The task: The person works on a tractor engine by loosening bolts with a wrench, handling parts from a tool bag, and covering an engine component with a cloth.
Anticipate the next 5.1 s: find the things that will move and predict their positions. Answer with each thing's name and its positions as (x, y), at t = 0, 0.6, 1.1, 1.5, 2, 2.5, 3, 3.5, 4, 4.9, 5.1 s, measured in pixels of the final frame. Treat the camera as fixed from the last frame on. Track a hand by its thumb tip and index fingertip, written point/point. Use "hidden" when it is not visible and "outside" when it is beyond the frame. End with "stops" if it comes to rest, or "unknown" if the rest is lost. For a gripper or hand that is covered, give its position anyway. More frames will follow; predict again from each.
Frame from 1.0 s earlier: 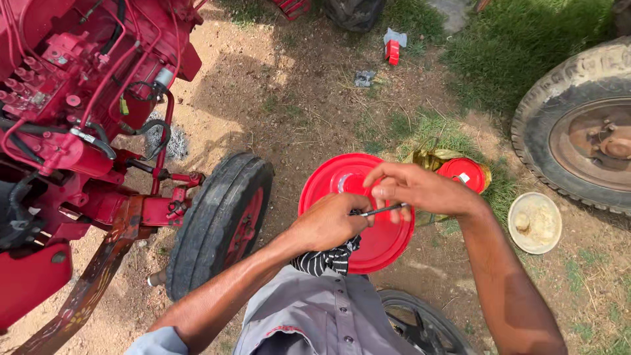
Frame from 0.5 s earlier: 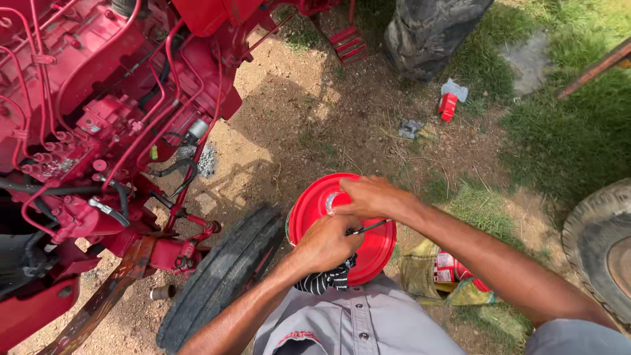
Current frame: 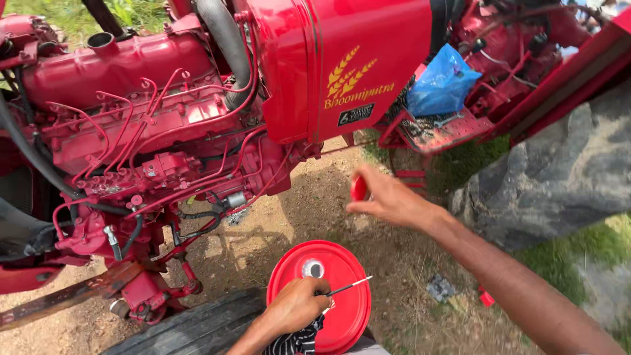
red oil bucket: (319, 294) (331, 244) (310, 237) (317, 255) (320, 242) (318, 237) stops
small red bucket cap: (359, 188) outside outside hidden hidden hidden hidden hidden hidden hidden hidden
black cloth with white stripes: (296, 340) (313, 303) (325, 276) (310, 294) (302, 287) (299, 278) (299, 264) (270, 221) (211, 143) (163, 20) outside
left hand: (328, 304)/(326, 300) (338, 242)/(337, 247) (323, 231)/(321, 234) (312, 255)/(312, 253) (290, 270)/(293, 263) (288, 262)/(292, 255) (287, 248)/(290, 243) (237, 215)/(233, 206) (181, 135)/(171, 114) (165, 84)/(178, 93) (140, 69)/(149, 63)
right hand: (353, 208)/(358, 180) outside (328, 207)/(307, 186) (321, 248)/(318, 247) (317, 245)/(322, 246) (318, 240)/(322, 239) (319, 254)/(320, 249) (287, 209)/(284, 213) (213, 137)/(199, 131) outside outside

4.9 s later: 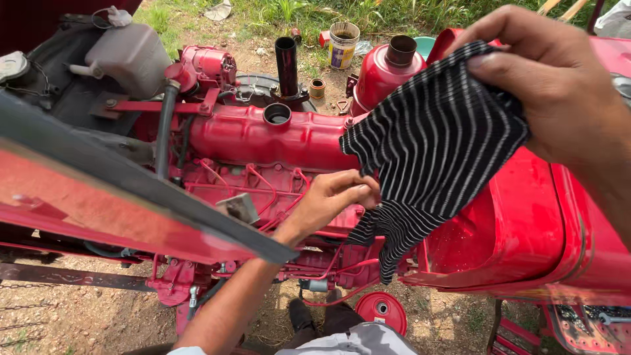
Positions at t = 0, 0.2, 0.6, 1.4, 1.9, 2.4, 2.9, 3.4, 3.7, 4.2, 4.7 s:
black cloth with white stripes: (434, 148) (481, 129) (444, 88) (335, 171) (307, 155) (314, 156) (306, 146) (316, 135) (316, 134) (318, 132) (306, 130)
left hand: (367, 190)/(368, 194) (359, 176)/(363, 159) (364, 141)/(375, 146) (290, 185)/(291, 192) (237, 139)/(242, 134) (280, 102)/(281, 99) (291, 100)/(285, 107) (301, 117)/(286, 96) (304, 129)/(281, 80) (301, 133)/(275, 80) (284, 151)/(263, 96)
right hand: (476, 70)/(456, 56) (510, 39)/(489, 31) (492, 41)/(468, 36) (390, 159)/(395, 161) (348, 131)/(345, 125) (328, 116)/(325, 110) (302, 105)/(300, 99) (303, 114)/(297, 106) (303, 108)/(293, 104) (298, 112)/(291, 105) (328, 144)/(320, 99)

